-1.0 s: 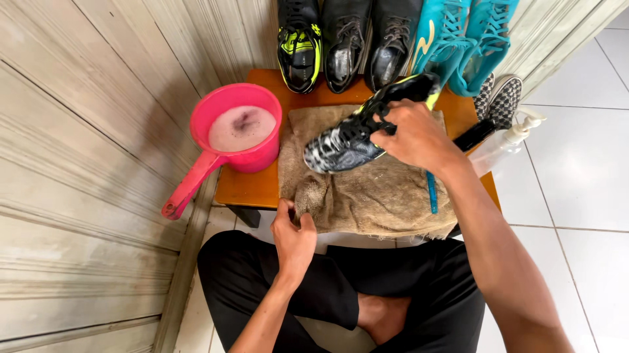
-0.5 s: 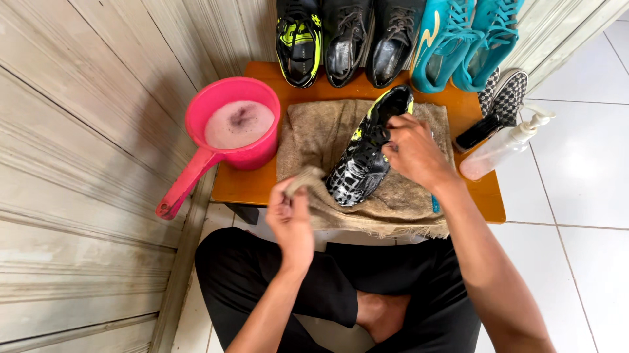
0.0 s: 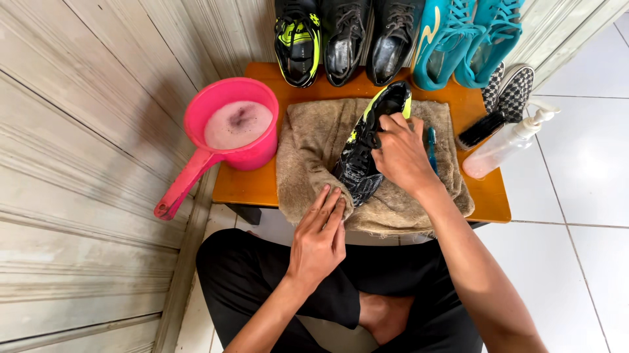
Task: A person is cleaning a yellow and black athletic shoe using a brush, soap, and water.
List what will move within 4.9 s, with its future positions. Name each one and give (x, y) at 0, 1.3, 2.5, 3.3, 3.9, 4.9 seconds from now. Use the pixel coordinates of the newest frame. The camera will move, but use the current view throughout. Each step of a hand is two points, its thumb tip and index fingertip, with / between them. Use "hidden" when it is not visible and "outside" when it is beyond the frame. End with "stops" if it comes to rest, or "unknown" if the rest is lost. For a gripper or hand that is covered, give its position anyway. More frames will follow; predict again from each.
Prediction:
left hand: (341, 219)/(346, 202) (329, 232)/(339, 216) (374, 214)/(381, 201) (386, 213)/(386, 193) (382, 212)/(372, 188) (361, 204)/(353, 201)
right hand: (383, 146)/(380, 154) (377, 146)/(375, 154) (375, 137)/(361, 144) (379, 139)/(357, 136) (385, 151)/(359, 122) (381, 142)/(367, 145)

